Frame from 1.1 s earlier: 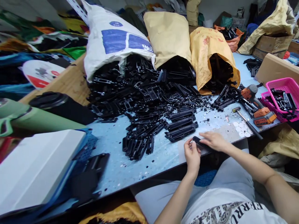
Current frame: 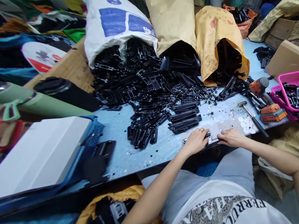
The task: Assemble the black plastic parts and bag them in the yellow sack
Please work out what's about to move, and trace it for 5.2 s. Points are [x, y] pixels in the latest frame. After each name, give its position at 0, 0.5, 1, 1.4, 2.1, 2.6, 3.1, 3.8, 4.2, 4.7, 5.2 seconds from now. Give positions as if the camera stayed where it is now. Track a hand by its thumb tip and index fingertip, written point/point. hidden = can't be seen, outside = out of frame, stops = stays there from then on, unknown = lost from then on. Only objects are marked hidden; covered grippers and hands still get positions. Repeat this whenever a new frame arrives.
long black plastic housing: [197, 138] [195, 140] [204, 135] [204, 135] [204, 135] [203, 135] [200, 134] [199, 136] [196, 133] [202, 136] [201, 136]
narrow black plastic arm: [223, 139] [217, 137] [217, 144] stops
left hand: [209, 139]/[210, 132] [212, 144]/[208, 136] [215, 111]/[215, 111] [187, 134]/[188, 130] [189, 136]/[191, 133] [188, 136]/[191, 132] [193, 136]/[195, 131] [197, 136]/[193, 134] [197, 136]/[194, 135] [202, 145]/[201, 149] [185, 142]/[186, 141]
right hand: [219, 143]/[221, 139] [217, 140]/[218, 136] [220, 111]/[219, 108] [217, 107]/[215, 105] [218, 125]/[218, 123] [217, 130]/[215, 130] [198, 136]/[193, 130] [196, 130]/[194, 128] [194, 133]/[194, 129] [193, 135]/[188, 131] [198, 132]/[194, 130]

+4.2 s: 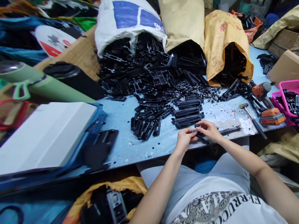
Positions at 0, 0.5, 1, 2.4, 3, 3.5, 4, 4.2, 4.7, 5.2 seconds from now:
long black plastic housing: [199, 129] [204, 133] [203, 132] [205, 132] [207, 134] [207, 138] [218, 183] [211, 153] [183, 123] [185, 125]
narrow black plastic arm: [229, 131] [229, 131] [229, 131] [229, 131] [225, 139] [219, 143] [213, 212] [204, 168] [178, 121] hidden
left hand: [199, 132]/[196, 131] [203, 141]/[202, 146] [187, 138]/[187, 137] [202, 139]/[201, 144] [211, 143]/[214, 132] [211, 135]/[205, 138] [205, 202]/[219, 170] [209, 166]/[206, 141] [196, 124]/[192, 114] [145, 107]/[143, 101]
right hand: [197, 129]/[196, 126] [196, 131]/[191, 126] [201, 128]/[197, 126] [197, 136]/[192, 132] [220, 140]/[217, 129] [221, 144]/[227, 135] [216, 161]/[202, 155] [202, 129]/[198, 125] [182, 107]/[181, 101] [200, 83]/[202, 79]

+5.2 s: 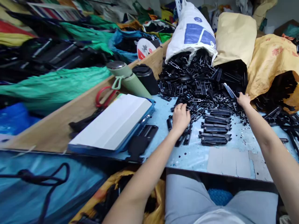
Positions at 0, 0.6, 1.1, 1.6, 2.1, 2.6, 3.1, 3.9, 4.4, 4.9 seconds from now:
long black plastic housing: [240, 96] [257, 124] [251, 162] [259, 161] [245, 158] [239, 162] [231, 156] [231, 159] [242, 159] [242, 159]
narrow black plastic arm: hidden hidden hidden hidden hidden [267, 120] [257, 148] [255, 167] [255, 168] [259, 170]
short black plastic strut: [180, 110] [188, 113] [237, 153] [244, 158] hidden hidden hidden hidden [233, 164] [233, 164]
left hand: [189, 113]/[189, 106] [195, 115]/[192, 111] [240, 156]/[240, 144] [245, 162]/[247, 151] [238, 157]/[239, 146] [237, 163]/[244, 158] [240, 160]/[242, 152] [245, 171]/[242, 158] [260, 128]/[258, 121] [227, 144]/[228, 144]
right hand: [238, 99]/[240, 95] [252, 118]/[252, 117] [249, 155]/[241, 142] [254, 168]/[247, 150] [241, 164]/[239, 145] [267, 111]/[280, 104] [262, 152]/[262, 147] [253, 170]/[255, 165] [259, 163]/[259, 160] [253, 124]/[250, 123]

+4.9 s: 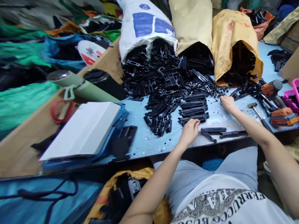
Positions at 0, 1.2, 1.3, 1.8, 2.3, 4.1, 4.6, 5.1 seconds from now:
orange and grey cordless drill: [278, 101] [278, 101] [278, 101] [278, 101] [278, 101] hidden hidden [191, 81]
long black plastic housing: [214, 130] [214, 130] [214, 130] [216, 139] [221, 170] [190, 137] stops
narrow black plastic arm: [233, 134] [233, 134] [229, 134] [228, 139] [226, 173] hidden hidden hidden
left hand: [199, 122]/[201, 122] [215, 135]/[216, 127] [221, 138]/[222, 128] [217, 137]/[211, 139] [207, 181]/[219, 152] [210, 106]/[199, 99] [214, 109]/[204, 100] [214, 111]/[204, 101]
right hand: [223, 100]/[222, 101] [224, 133]/[223, 130] [225, 137]/[223, 129] [227, 141]/[234, 136] [215, 145]/[207, 136] unknown

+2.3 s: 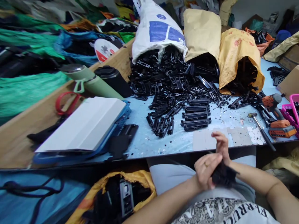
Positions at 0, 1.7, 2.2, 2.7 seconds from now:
orange and grey cordless drill: [277, 114] hidden hidden [201, 86]
long black plastic housing: [223, 175] [192, 140] stops
left hand: [211, 183]/[222, 157] [213, 111]/[203, 104] [217, 115]/[208, 105] [217, 116]/[207, 106]

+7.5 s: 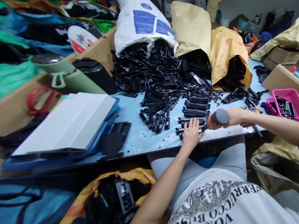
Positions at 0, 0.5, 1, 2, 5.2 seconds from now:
orange and grey cordless drill: [232, 118] [249, 111] [259, 106] [264, 107] hidden
long black plastic housing: [191, 134] [191, 133] [192, 130] [192, 128] hidden
open yellow sack of assembled parts: [114, 198] [114, 198] [114, 198] hidden outside
left hand: [204, 131]/[200, 120] [205, 128]/[203, 128] [205, 129]/[204, 128] [200, 129]/[198, 124] outside

